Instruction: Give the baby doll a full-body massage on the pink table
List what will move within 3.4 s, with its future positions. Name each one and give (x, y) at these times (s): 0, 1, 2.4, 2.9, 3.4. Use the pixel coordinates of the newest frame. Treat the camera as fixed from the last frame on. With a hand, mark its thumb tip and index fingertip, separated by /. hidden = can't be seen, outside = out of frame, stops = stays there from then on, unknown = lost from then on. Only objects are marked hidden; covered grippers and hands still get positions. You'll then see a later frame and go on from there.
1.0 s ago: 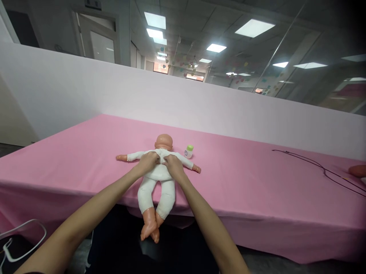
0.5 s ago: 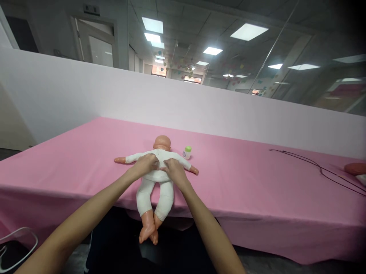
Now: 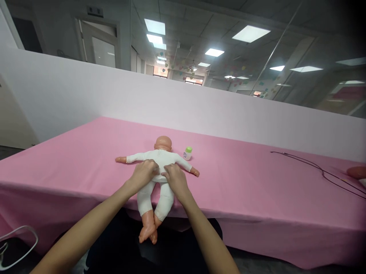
right hand: (163, 171)/(162, 173) (167, 160)/(165, 162) (164, 170)/(163, 173) (164, 174)/(164, 177) (166, 180)/(163, 181)

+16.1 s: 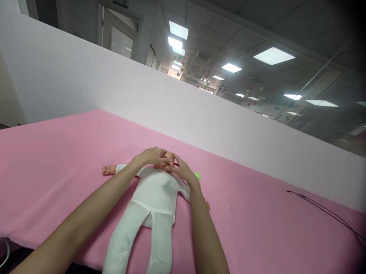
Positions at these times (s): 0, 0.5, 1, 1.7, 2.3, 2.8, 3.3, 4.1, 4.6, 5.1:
baby doll in white bodysuit: (156, 194) (156, 194) (156, 194) (156, 193) (153, 194) (152, 199) (153, 201) stops
left hand: (171, 160)/(166, 160) (163, 161)/(166, 159) (165, 160)/(164, 160) (158, 164)/(160, 157) (115, 175)/(111, 175) (134, 164)/(130, 164) (147, 187)/(151, 188) (148, 193)/(152, 193) (125, 162)/(119, 165) (148, 192)/(153, 193)
right hand: (166, 165)/(168, 154) (170, 167)/(169, 155) (170, 167)/(170, 155) (169, 166)/(174, 160) (205, 201)/(205, 206) (199, 195)/(199, 195) (171, 201)/(168, 195) (168, 205)/(163, 198) (204, 195)/(203, 197) (169, 206)/(165, 199)

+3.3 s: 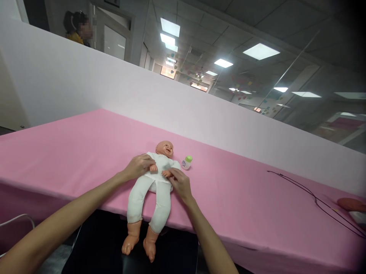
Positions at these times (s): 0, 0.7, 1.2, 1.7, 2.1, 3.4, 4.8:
left hand: (152, 165)/(155, 166) (153, 169)/(156, 169) (133, 149)/(129, 152) (153, 168)/(157, 169) (134, 152)/(129, 152) (151, 172)/(158, 173) (138, 153)/(133, 154)
right hand: (170, 174)/(168, 171) (168, 176)/(164, 173) (195, 170)/(194, 173) (169, 177)/(166, 174) (194, 171)/(195, 174) (169, 180)/(166, 175) (193, 172)/(193, 172)

